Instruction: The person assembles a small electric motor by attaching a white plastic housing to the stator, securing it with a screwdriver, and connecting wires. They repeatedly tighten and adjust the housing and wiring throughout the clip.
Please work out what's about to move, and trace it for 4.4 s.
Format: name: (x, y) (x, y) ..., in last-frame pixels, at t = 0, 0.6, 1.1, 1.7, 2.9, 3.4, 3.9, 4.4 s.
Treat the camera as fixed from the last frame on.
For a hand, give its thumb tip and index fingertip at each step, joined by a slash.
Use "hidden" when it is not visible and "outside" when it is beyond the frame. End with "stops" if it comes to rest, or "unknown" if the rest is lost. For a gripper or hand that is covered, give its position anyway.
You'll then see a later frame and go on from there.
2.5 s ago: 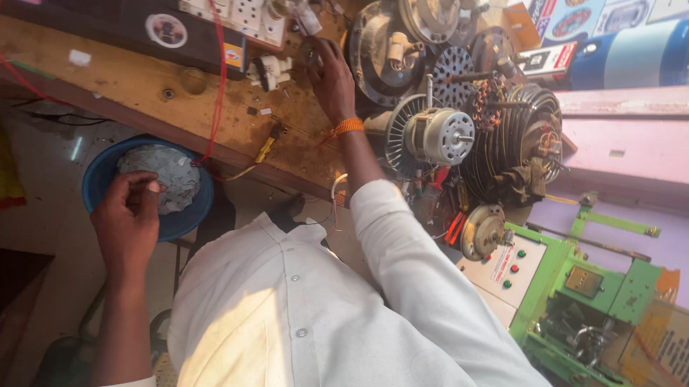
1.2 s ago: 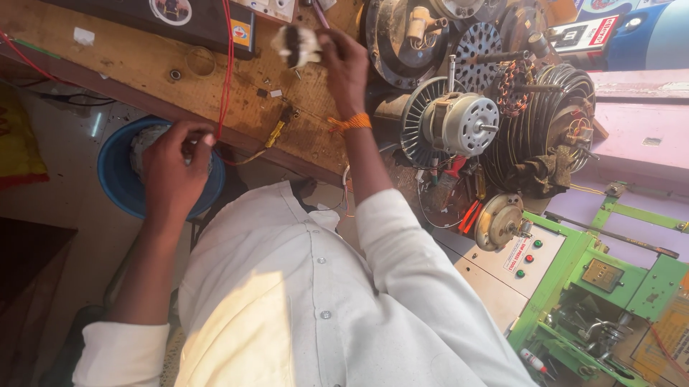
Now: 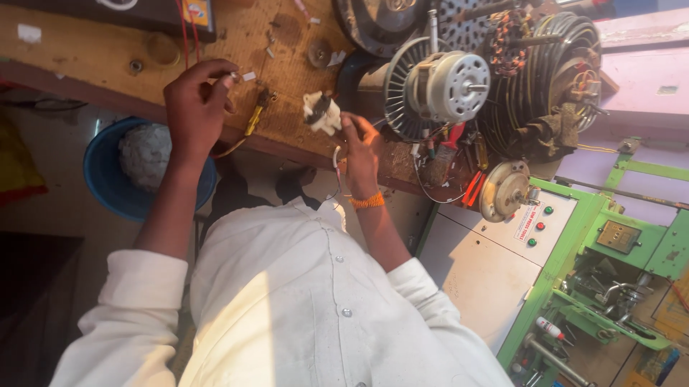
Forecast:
white plastic gearbox housing: (321, 113) (245, 41) stops
small brass clip: (233, 75) (165, 133) (256, 130) (278, 149) (276, 96) (276, 96) (276, 96) hidden
left hand: (231, 81)/(233, 69) (161, 135)/(164, 128) (255, 132)/(257, 125) (276, 149)/(260, 111) (249, 141)/(247, 131) (257, 135)/(254, 125) (255, 135)/(251, 127) (246, 142)/(244, 133)
right hand: (345, 121)/(338, 118) (273, 44)/(272, 36) (295, 130)/(288, 122) (281, 157)/(283, 144) (282, 82)/(291, 57) (293, 110)/(291, 95) (296, 107)/(289, 90) (295, 102)/(300, 91)

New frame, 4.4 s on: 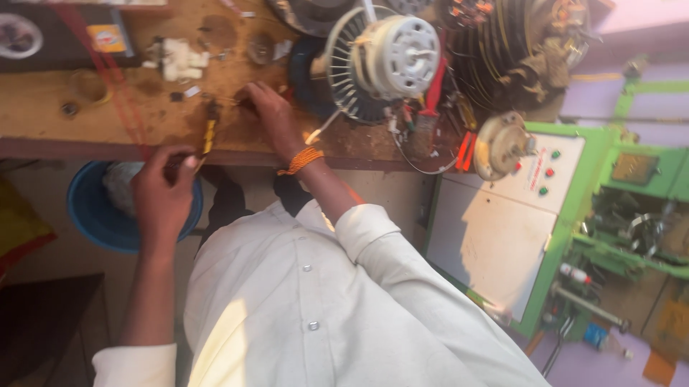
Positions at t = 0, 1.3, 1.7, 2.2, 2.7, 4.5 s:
silver electric fan motor: (398, 58) (398, 58) (396, 40) (402, 62) (383, 52) hidden
white sleeved motor cable: (326, 124) (326, 124) (326, 124) (326, 124) (326, 124) (449, 104)
left hand: (193, 160)/(190, 150) (352, 85)/(347, 69) (443, 37)/outside (434, 72)/(430, 36) (422, 53)/(391, 5) unknown
right hand: (241, 104)/(242, 92) (341, 173)/(330, 159) (432, 101)/(424, 97) (432, 87)/(424, 83) (375, 119)/(372, 96) (525, 105)/(515, 98)

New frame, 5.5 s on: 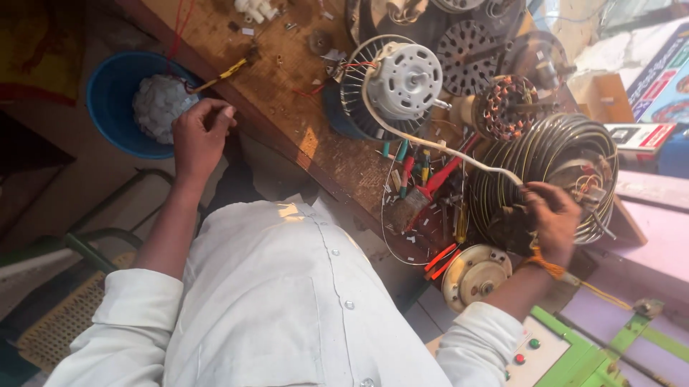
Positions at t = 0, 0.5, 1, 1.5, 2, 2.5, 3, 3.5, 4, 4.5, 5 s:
white sleeved motor cable: (439, 146) (415, 150) (405, 162) (397, 157) (389, 151) stops
small brass clip: hidden hidden hidden (289, 94) (304, 136) (298, 149) (290, 150) (300, 142) (304, 143) (303, 138) (301, 116)
left hand: (233, 107)/(233, 109) (260, 66)/(271, 57) (280, 68)/(287, 59) (282, 93)/(290, 88) (304, 143)/(313, 134) (300, 142)/(304, 144) (293, 145)/(297, 151) (289, 134)/(293, 143) (291, 135)/(297, 144) (291, 130)/(295, 138) (290, 102)/(293, 109)
right hand: (531, 195)/(532, 185) (484, 201)/(487, 194) (447, 225)/(449, 220) (437, 194)/(439, 188) (309, 152)/(320, 136) (308, 159)/(315, 150) (301, 165)/(310, 156) (290, 149)/(299, 139) (290, 147)/(292, 137) (289, 143)/(291, 131) (287, 114)/(292, 104)

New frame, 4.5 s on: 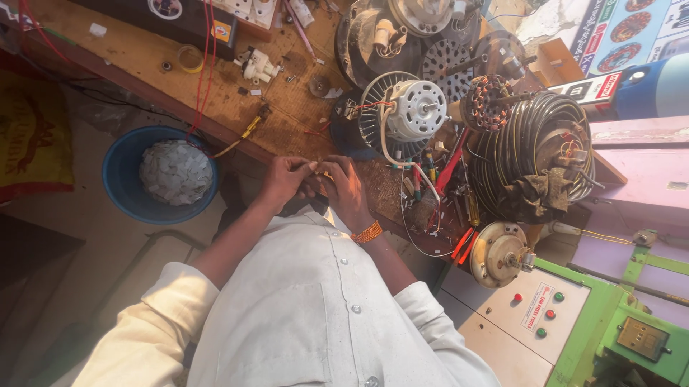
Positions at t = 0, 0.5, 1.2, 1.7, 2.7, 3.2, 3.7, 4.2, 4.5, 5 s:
white plastic gearbox housing: (259, 67) (259, 67) (269, 77) (226, 95) (208, 126) (185, 117) (159, 116) (171, 117) stops
small brass clip: (317, 167) (306, 146) (298, 125) (295, 117) (295, 117) (295, 117) (295, 117) (295, 117) (295, 117) hidden
left hand: (316, 164)/(319, 171) (304, 138)/(306, 144) (253, 84)/(272, 42) (221, 94)/(206, 77) (189, 126)/(194, 101) (158, 115)/(169, 91) (129, 109)/(146, 88) (141, 109)/(161, 91) (144, 113)/(155, 91) (134, 111)/(149, 92)
right hand: (321, 177)/(323, 167) (309, 151)/(312, 141) (306, 127)/(307, 119) (322, 156)/(316, 160) (307, 161)/(302, 167) (278, 161)/(277, 165) (284, 150)/(287, 148) (305, 150)/(307, 149) (303, 149)/(305, 147) (281, 94)/(282, 92)

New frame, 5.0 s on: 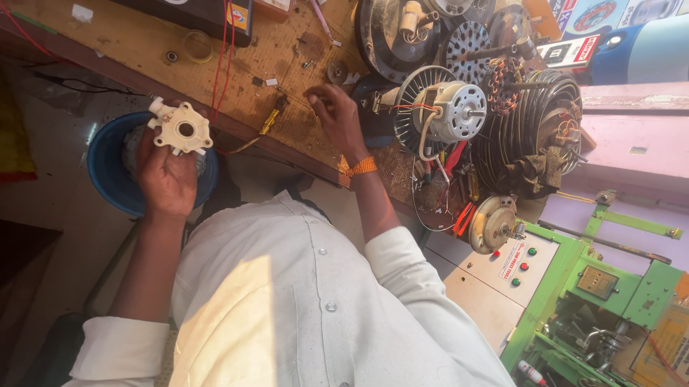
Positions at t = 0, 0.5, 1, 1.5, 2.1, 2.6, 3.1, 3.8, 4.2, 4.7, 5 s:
white plastic gearbox housing: (182, 128) (144, 140) (135, 141) (159, 144) (262, 124) (311, 159) (373, 186) (516, 207) (528, 181) (501, 133) (511, 125)
small metal screw: (307, 63) (307, 63) (298, 56) (289, 48) (279, 89) (339, 97) (390, 109) (545, 169) (521, 104) (552, 120) (542, 141)
left hand: (160, 133)/(172, 106) (124, 143)/(124, 122) (113, 145)/(111, 123) (142, 144)/(105, 112) (229, 113)/(228, 98) (318, 192)/(309, 137) (376, 202)/(358, 160) (536, 232)/(500, 172) (497, 204)/(557, 187) (498, 154)/(502, 119) (505, 146)/(512, 113)
right hand: (311, 97)/(310, 92) (319, 61)/(317, 58) (294, 53)/(294, 42) (294, 51)/(289, 40) (283, 96)/(280, 86) (359, 109)/(354, 103) (426, 127)/(416, 121) (615, 200)/(605, 185) (577, 130)/(564, 130) (593, 141)/(583, 133) (582, 158)/(571, 150)

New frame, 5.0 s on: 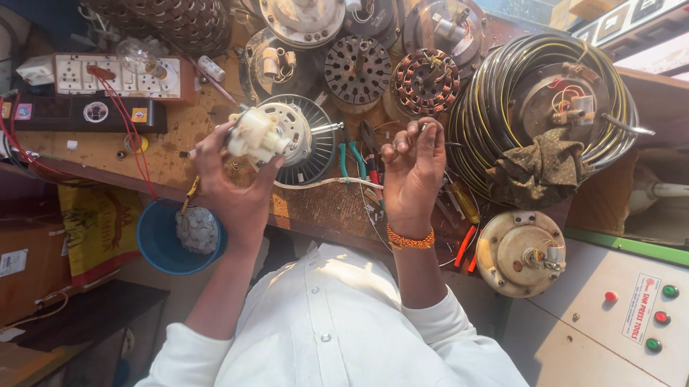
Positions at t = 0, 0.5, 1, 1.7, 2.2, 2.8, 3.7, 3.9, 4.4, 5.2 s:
white plastic gearbox housing: (256, 137) (272, 138) (280, 136) (284, 133) (285, 135) (277, 130) (282, 126) (277, 128) (266, 141) (266, 141)
small metal screw: (427, 125) (424, 160) (421, 153) (429, 146) (419, 125) (427, 120) (421, 132) (427, 132) (446, 151) (232, 197)
left hand: (281, 157)/(232, 127) (293, 157)/(240, 117) (305, 151)/(261, 116) (314, 147)/(261, 114) (315, 147)/(264, 110) (311, 145)/(256, 112) (313, 137)/(265, 116) (304, 146)/(256, 107) (220, 185)/(200, 136) (186, 208)/(190, 180)
right hand: (434, 133)/(423, 128) (431, 163)/(424, 160) (427, 157)/(419, 153) (433, 147)/(427, 145) (424, 124)/(418, 124) (433, 118)/(427, 119) (428, 131)/(420, 132) (434, 131)/(425, 132) (450, 153)/(447, 147) (231, 192)/(234, 187)

